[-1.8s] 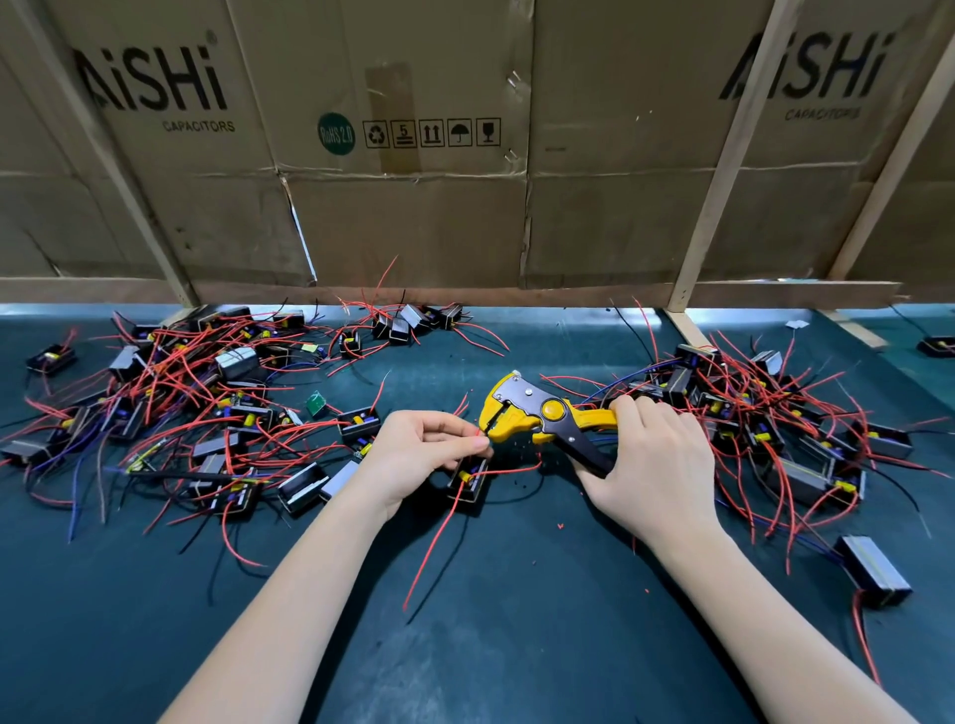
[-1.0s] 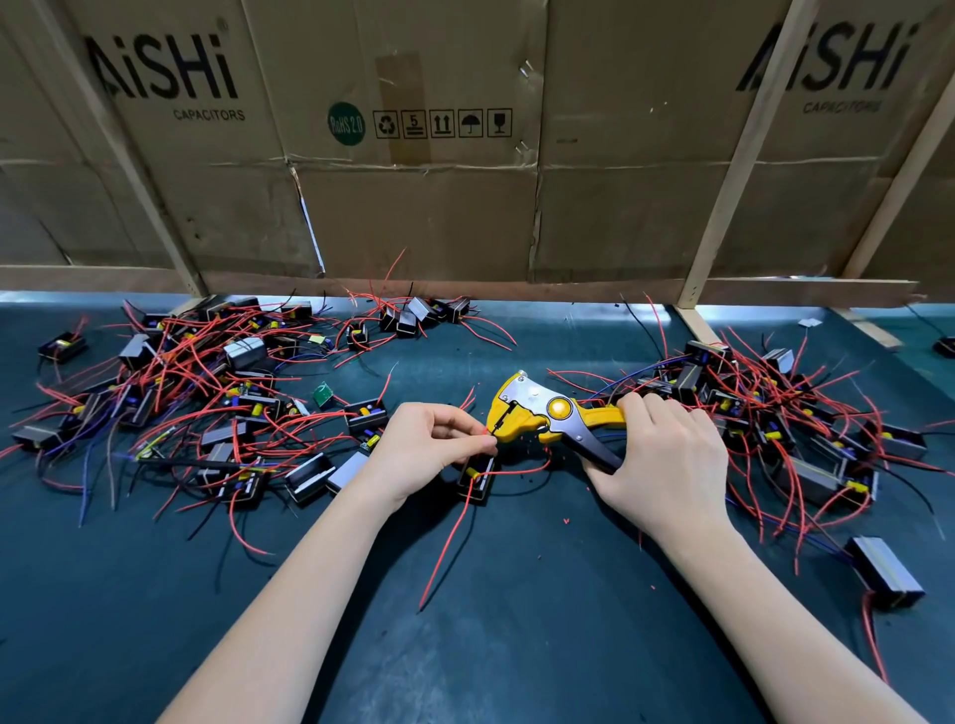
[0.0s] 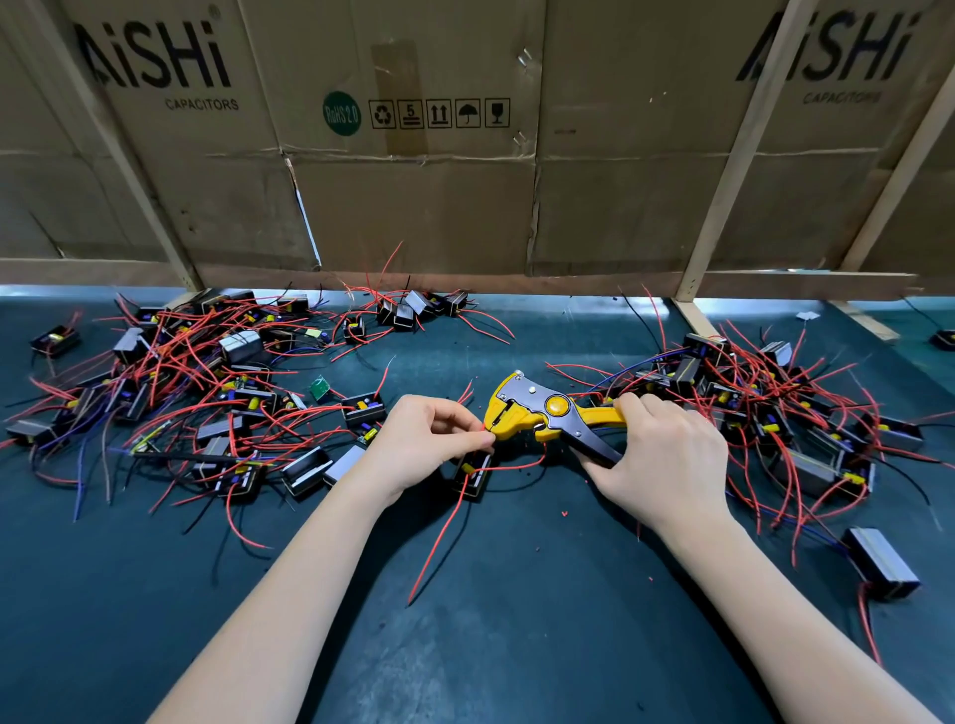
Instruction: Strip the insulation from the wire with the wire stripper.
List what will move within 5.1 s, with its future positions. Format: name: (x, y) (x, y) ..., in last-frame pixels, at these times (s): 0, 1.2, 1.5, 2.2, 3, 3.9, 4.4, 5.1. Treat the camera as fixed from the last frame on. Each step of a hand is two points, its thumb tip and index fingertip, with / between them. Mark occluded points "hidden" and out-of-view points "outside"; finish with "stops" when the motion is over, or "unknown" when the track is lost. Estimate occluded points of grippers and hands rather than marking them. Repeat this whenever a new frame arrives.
yellow and black wire stripper: (561, 413) (588, 395) (590, 395) (552, 417) (551, 420) (572, 403) (605, 380) (653, 344)
black module with red wires: (473, 475) (447, 484) (451, 483) (455, 481) (457, 481) (455, 491) (436, 494) (484, 475)
left hand: (488, 442)/(481, 445) (504, 438)/(502, 450) (489, 465)/(490, 436) (478, 444)/(480, 453) (478, 447)/(476, 461) (478, 452)/(477, 461) (482, 445)/(481, 461) (514, 416)/(498, 430)
right hand: (580, 458)/(630, 434) (594, 430)/(647, 412) (596, 433)/(649, 414) (566, 453)/(617, 414) (568, 457)/(617, 430) (583, 437)/(636, 426) (600, 414)/(654, 408) (635, 369)/(685, 369)

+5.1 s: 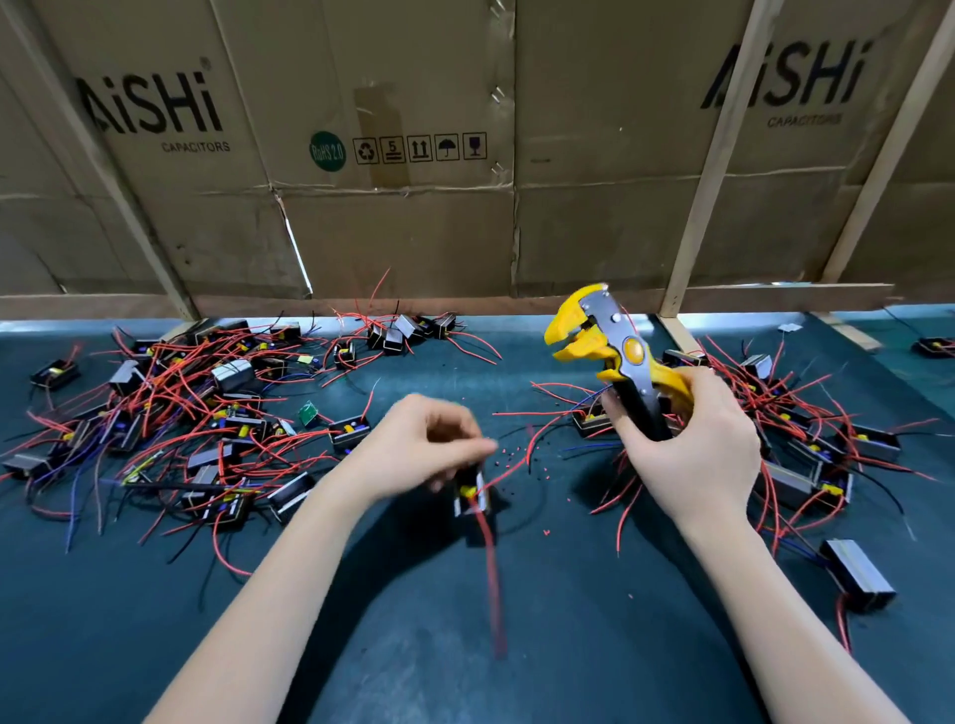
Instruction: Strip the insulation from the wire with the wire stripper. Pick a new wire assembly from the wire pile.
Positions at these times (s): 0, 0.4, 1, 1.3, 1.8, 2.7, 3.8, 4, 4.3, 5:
yellow and black wire stripper: (631, 360) (739, 340) (627, 379) (623, 378) (594, 380) (624, 368) (609, 381) (598, 386) (583, 399) (570, 407)
black module with red wires: (394, 342) (394, 342) (394, 342) (394, 342) (398, 331) (476, 479) (448, 458) (443, 470) (434, 488) (450, 498)
left hand: (498, 434)/(483, 448) (518, 394)/(529, 366) (359, 434)/(350, 423) (312, 385)/(309, 369) (404, 345)/(398, 331) (476, 458)/(468, 468) (486, 412)/(485, 408) (493, 441)/(488, 443) (473, 434)/(482, 449) (484, 433)/(486, 451)
right hand: (614, 385)/(664, 383) (692, 367)/(745, 366) (610, 401)/(665, 380) (605, 403)/(660, 381) (588, 412)/(637, 381) (612, 402)/(664, 378) (604, 415)/(657, 392) (598, 423)/(653, 399) (591, 436)/(646, 409) (581, 440)/(636, 415)

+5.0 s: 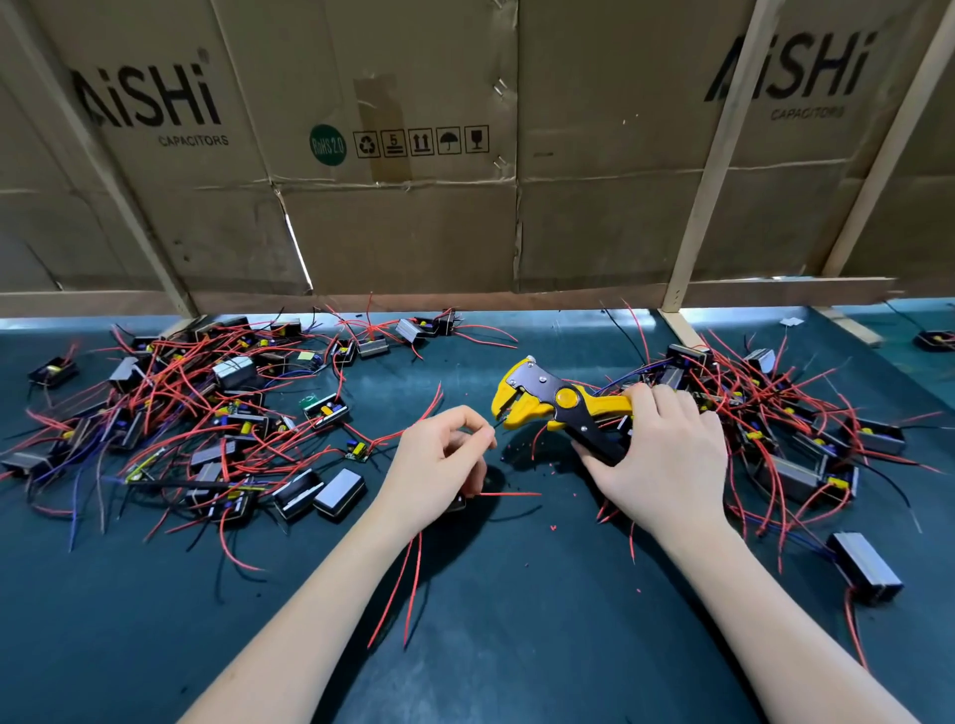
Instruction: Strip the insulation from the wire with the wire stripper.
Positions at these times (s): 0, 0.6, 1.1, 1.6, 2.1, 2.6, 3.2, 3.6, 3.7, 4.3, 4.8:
black module with red wires: (452, 499) (456, 502) (450, 503) (447, 505) (445, 510) (436, 502) (432, 490) stops
left hand: (484, 433)/(487, 451) (480, 431)/(483, 450) (476, 439)/(478, 453) (474, 442)/(475, 456) (478, 444)/(481, 460) (482, 467)/(478, 462) (475, 432)/(476, 438) stops
right hand: (581, 440)/(636, 414) (572, 436)/(625, 422) (573, 447)/(623, 428) (567, 454)/(616, 439) (579, 438)/(632, 416) (594, 434)/(651, 410) (585, 443)/(640, 415) (571, 445)/(623, 416) (571, 446)/(623, 416) (566, 438)/(618, 422) (563, 439)/(613, 428)

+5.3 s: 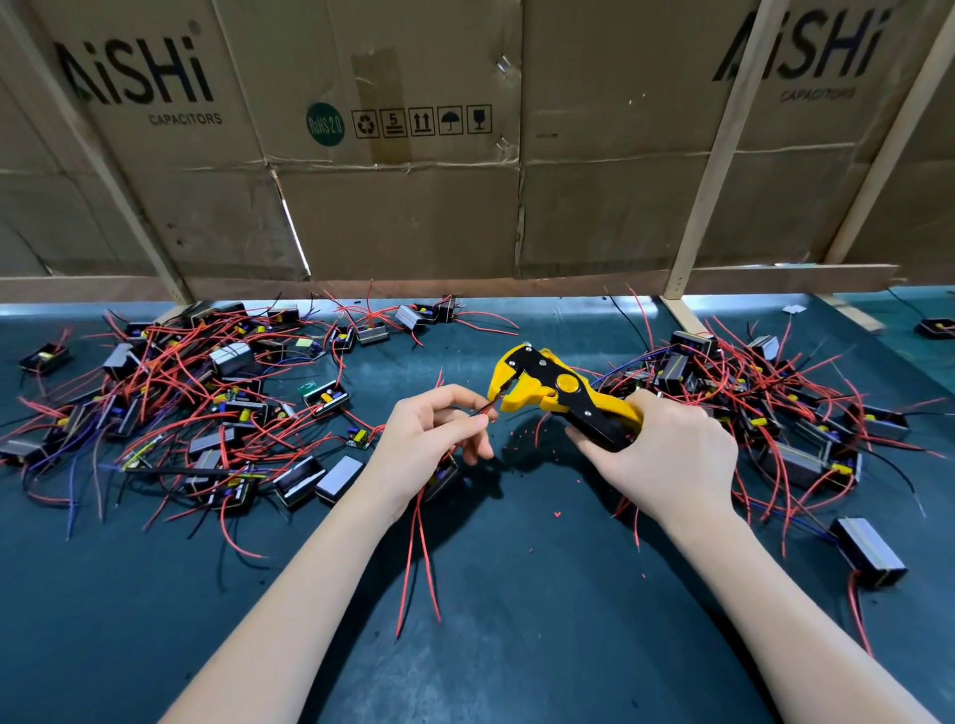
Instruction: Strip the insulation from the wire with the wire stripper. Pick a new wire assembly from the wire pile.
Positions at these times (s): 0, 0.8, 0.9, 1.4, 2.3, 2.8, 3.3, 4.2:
yellow and black wire stripper: (570, 393) (692, 342) (697, 342) (658, 344) (655, 335) (662, 343) (651, 346) (572, 388)
black module with red wires: (343, 339) (343, 339) (343, 339) (343, 339) (346, 323) (513, 281) (472, 471) (444, 475)
left hand: (480, 421)/(490, 422) (615, 362)/(608, 288) (563, 375)/(563, 319) (326, 408)/(318, 385) (319, 322)/(318, 339) (383, 272)/(401, 272) (467, 386)/(488, 426) (493, 408)/(498, 426)
right hand: (568, 425)/(619, 427) (667, 372)/(733, 361) (670, 371)/(738, 359) (627, 376)/(671, 359) (628, 366)/(666, 352) (637, 372)/(679, 358) (628, 382)/(676, 364) (576, 421)/(630, 383)

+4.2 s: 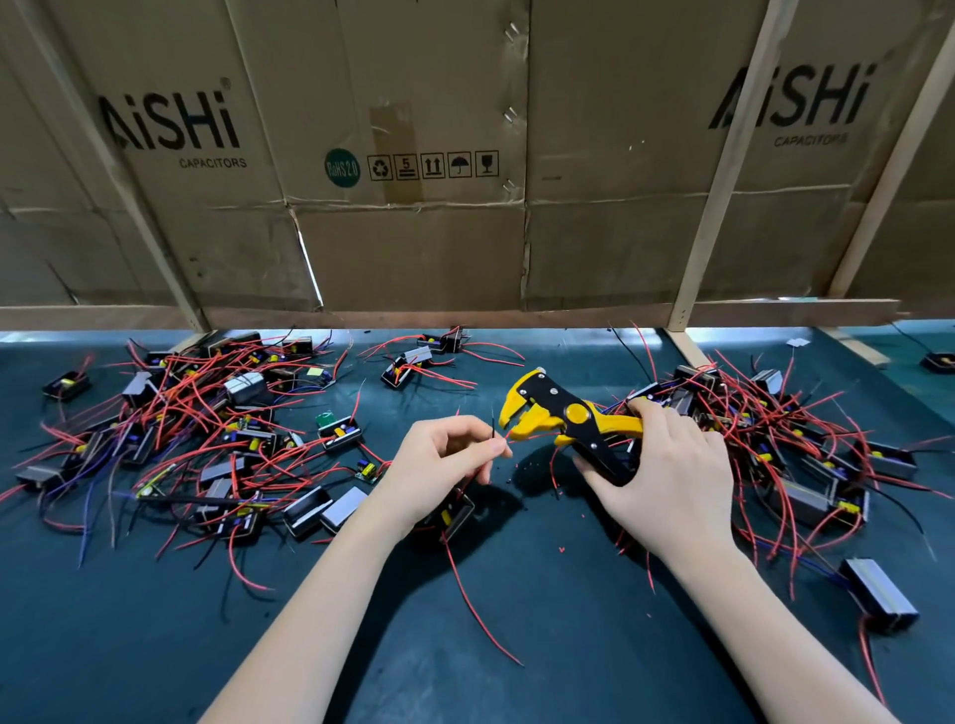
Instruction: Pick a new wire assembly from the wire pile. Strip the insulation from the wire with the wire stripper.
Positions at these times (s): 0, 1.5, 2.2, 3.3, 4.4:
yellow and black wire stripper: (579, 421) (575, 428) (608, 406) (597, 412) (574, 435)
black module with red wires: (452, 515) (442, 522) (430, 531) (444, 544) (442, 532)
left hand: (500, 440)/(505, 459) (496, 451)/(480, 471) (485, 433)/(495, 460) (493, 472)/(504, 481) (500, 459)/(498, 470)
right hand: (583, 454)/(637, 417) (584, 465)/(637, 470) (601, 441)/(654, 439) (595, 447)/(652, 429) (587, 469)/(633, 439)

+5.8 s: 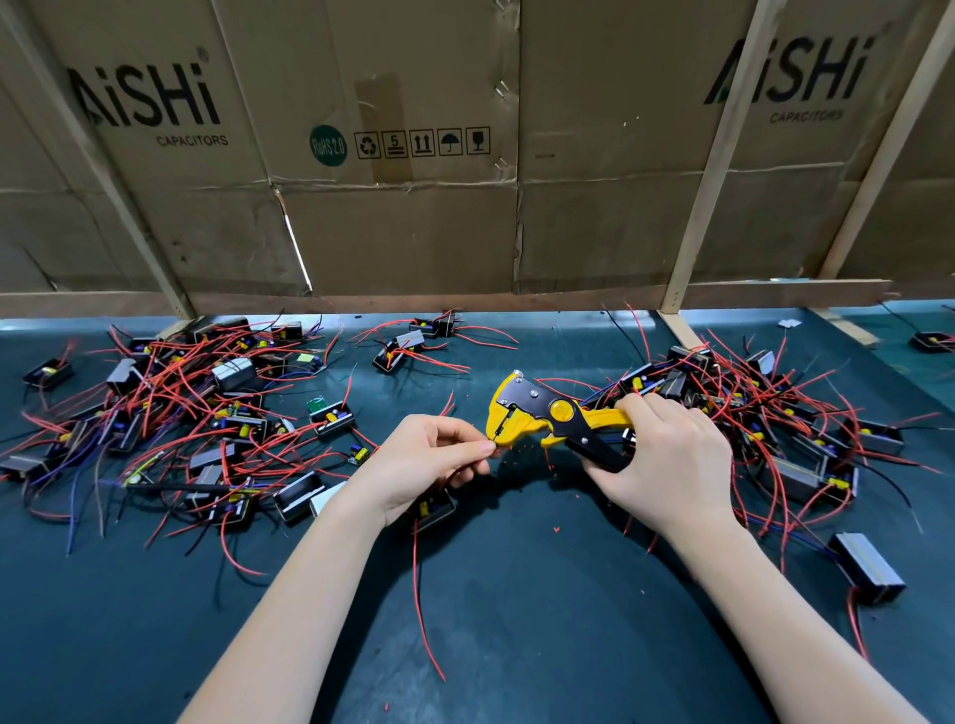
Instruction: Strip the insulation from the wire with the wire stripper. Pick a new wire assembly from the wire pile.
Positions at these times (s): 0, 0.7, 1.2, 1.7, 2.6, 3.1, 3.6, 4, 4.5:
yellow and black wire stripper: (564, 418) (563, 420) (613, 392) (616, 385) (671, 354) (692, 350) (679, 355) (668, 351) (652, 360)
black module with red wires: (433, 508) (433, 509) (415, 511) (408, 511) (520, 451) hidden hidden hidden hidden
left hand: (493, 450)/(493, 460) (494, 451)/(495, 460) (486, 455)/(487, 461) (482, 448)/(484, 458) (509, 424)/(510, 405) (381, 416)/(370, 415) (382, 439)/(359, 428) (316, 383)/(315, 391) (380, 359)/(380, 341)
right hand: (585, 454)/(626, 430) (579, 461)/(625, 449) (608, 423)/(657, 428) (609, 419)/(662, 427) (647, 387)/(704, 377) (664, 382)/(725, 372) (658, 384)/(720, 374) (649, 387)/(707, 368) (636, 394)/(696, 359)

